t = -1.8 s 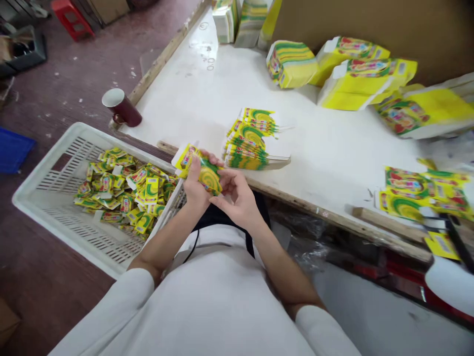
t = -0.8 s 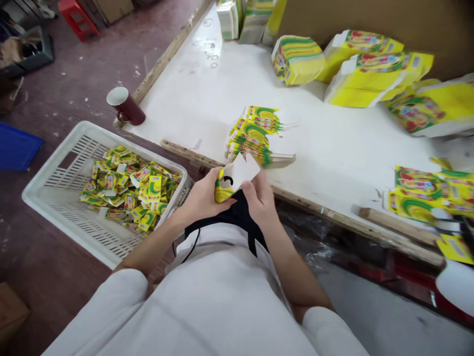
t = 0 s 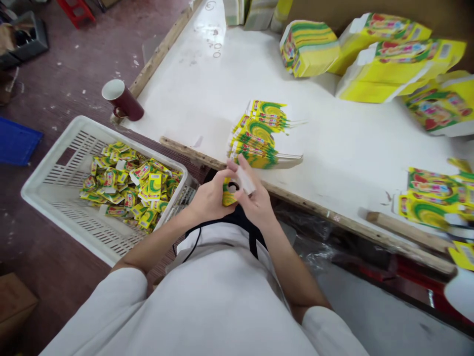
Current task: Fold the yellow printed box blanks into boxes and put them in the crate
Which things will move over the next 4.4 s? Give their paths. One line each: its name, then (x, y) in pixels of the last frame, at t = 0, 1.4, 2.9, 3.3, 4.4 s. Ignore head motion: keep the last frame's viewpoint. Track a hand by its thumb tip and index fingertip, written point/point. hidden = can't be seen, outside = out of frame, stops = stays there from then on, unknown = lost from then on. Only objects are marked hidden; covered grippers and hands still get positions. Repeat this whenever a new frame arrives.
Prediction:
yellow printed box blank: (234, 188) (179, 171) hidden hidden hidden
yellow printed box blank: hidden (254, 151) (223, 192) (237, 185) (223, 183)
left hand: (234, 202)/(235, 176) (188, 183)/(177, 161) (230, 210)/(230, 170) (234, 200)/(232, 168) (225, 196)/(220, 175)
right hand: (231, 192)/(227, 162) (251, 162)/(261, 138) (237, 189)/(230, 181) (228, 190)/(227, 160) (228, 196)/(220, 186)

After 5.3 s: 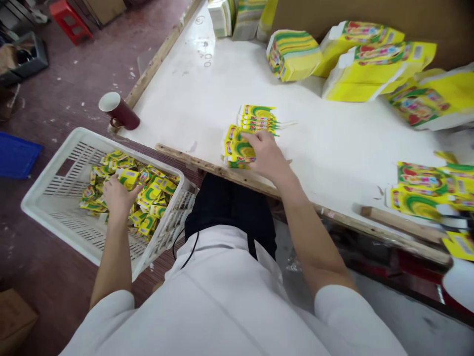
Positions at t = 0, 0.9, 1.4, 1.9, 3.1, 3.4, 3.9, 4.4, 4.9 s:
yellow printed box blank: (243, 145) (251, 154) (249, 150) (195, 180) (230, 203) (228, 199) (219, 198) (216, 192) hidden
left hand: (143, 185)/(121, 176) (168, 173)/(161, 162) (208, 185)/(198, 160) (186, 169)/(200, 172) (225, 214)/(228, 186) (222, 213)/(227, 190) (216, 208)/(221, 180) (215, 203)/(219, 172) (200, 194)/(191, 172)
right hand: (237, 160)/(239, 136) (250, 168)/(255, 139) (248, 169)/(256, 148) (204, 205)/(212, 182) (227, 196)/(216, 178) (225, 205)/(219, 172) (226, 211)/(210, 202) (222, 201)/(221, 170) (256, 165)/(259, 144)

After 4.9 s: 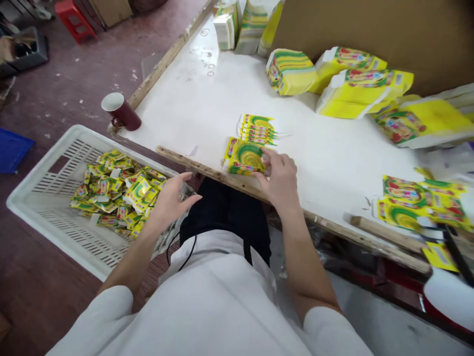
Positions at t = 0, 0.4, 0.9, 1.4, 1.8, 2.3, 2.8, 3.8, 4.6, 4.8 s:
yellow printed box blank: (245, 156) (188, 183) (218, 188) (230, 199) (233, 196) (233, 198) (222, 193) hidden hidden hidden
yellow printed box blank: hidden (244, 157) (244, 157) (244, 157) (244, 157) (244, 157) (244, 157) (244, 157) (206, 176) (211, 180)
left hand: (199, 196)/(191, 174) (186, 170)/(199, 174) (191, 181)/(205, 170) (226, 213)/(225, 183) (227, 210)/(228, 191) (223, 212)/(227, 188) (216, 204)/(217, 184) (189, 194)/(181, 174) (198, 168)/(213, 165) (200, 175)/(218, 168)
right hand: (255, 171)/(258, 151) (197, 222)/(207, 191) (237, 192)/(229, 190) (241, 188)/(233, 168) (228, 190)/(239, 171) (226, 193)/(220, 178) (228, 198)/(222, 181) (253, 171)/(256, 151) (215, 197)/(225, 185) (215, 197)/(229, 189)

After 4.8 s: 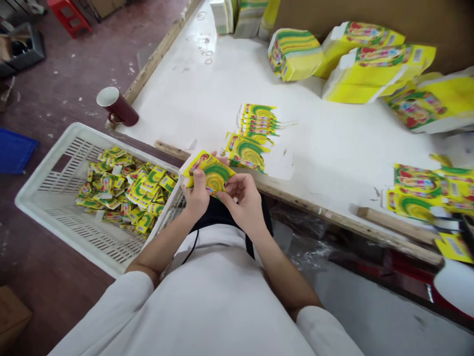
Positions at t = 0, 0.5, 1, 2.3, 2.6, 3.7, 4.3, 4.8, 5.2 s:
yellow printed box blank: (209, 174) (210, 178) (209, 177) (230, 195) (227, 194) (218, 192) hidden hidden hidden
yellow printed box blank: (247, 151) (247, 151) (247, 151) (247, 151) (247, 151) (247, 151) (247, 151) (245, 151) (197, 167)
left hand: (197, 169)/(216, 161) (193, 173)/(214, 161) (204, 186)/(209, 167) (231, 209)/(231, 182) (233, 210)/(225, 180) (222, 204)/(221, 176) (167, 184)/(147, 165) (216, 193)/(214, 177) (194, 155)/(217, 157)
right hand: (214, 192)/(228, 183) (215, 201)/(236, 161) (214, 198)/(216, 176) (224, 191)/(223, 164) (224, 200)/(220, 167) (215, 203)/(210, 200) (282, 171)/(288, 157) (257, 167)/(259, 150) (208, 205)/(213, 178)

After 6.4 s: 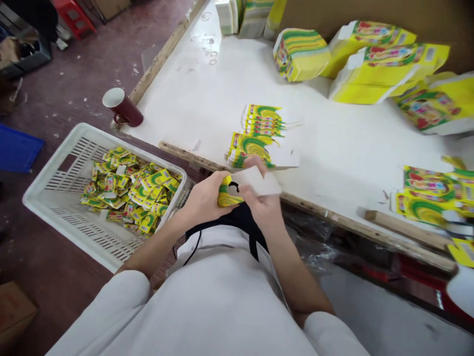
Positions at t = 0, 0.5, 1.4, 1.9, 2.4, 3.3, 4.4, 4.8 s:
yellow printed box blank: (236, 189) (225, 198) (207, 183) hidden hidden hidden hidden hidden
yellow printed box blank: (250, 149) (250, 149) (250, 149) (248, 149) (245, 150) (210, 168) (235, 181) (227, 183)
left hand: (234, 205)/(235, 178) (233, 206)/(230, 177) (205, 193)/(201, 171) (203, 190)/(201, 175) (225, 193)/(226, 179) (205, 168)/(211, 159) (228, 196)/(232, 163) (225, 198)/(233, 180)
right hand: (239, 188)/(249, 159) (226, 202)/(219, 178) (229, 191)/(231, 164) (256, 160)/(256, 144) (262, 162)/(259, 147) (219, 183)/(215, 171) (253, 171)/(224, 159) (225, 193)/(224, 160)

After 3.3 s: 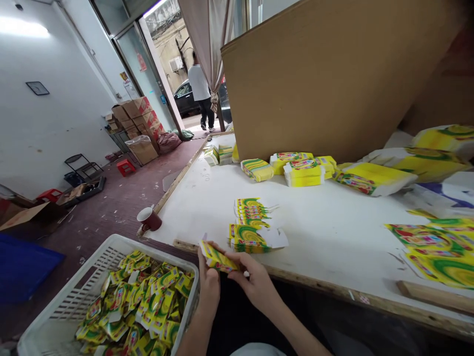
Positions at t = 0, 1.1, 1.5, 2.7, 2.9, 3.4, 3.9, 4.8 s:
yellow printed box blank: (218, 258) (241, 269) (236, 272) (226, 266) (177, 264) hidden hidden hidden
yellow printed box blank: (248, 237) (248, 237) (248, 237) (248, 237) (249, 238) (220, 260) (226, 267) (248, 282)
left hand: (214, 259)/(219, 250) (241, 288)/(235, 251) (240, 292)/(241, 268) (222, 278)/(216, 255) (187, 276)/(173, 252) (215, 254)/(225, 246) (224, 263)/(219, 258) (244, 297)/(245, 270)
right hand: (228, 273)/(223, 260) (248, 256)/(227, 249) (234, 282)/(229, 249) (236, 271)/(231, 248) (256, 245)/(253, 226) (233, 282)/(229, 266) (238, 273)/(231, 269) (245, 283)/(228, 254)

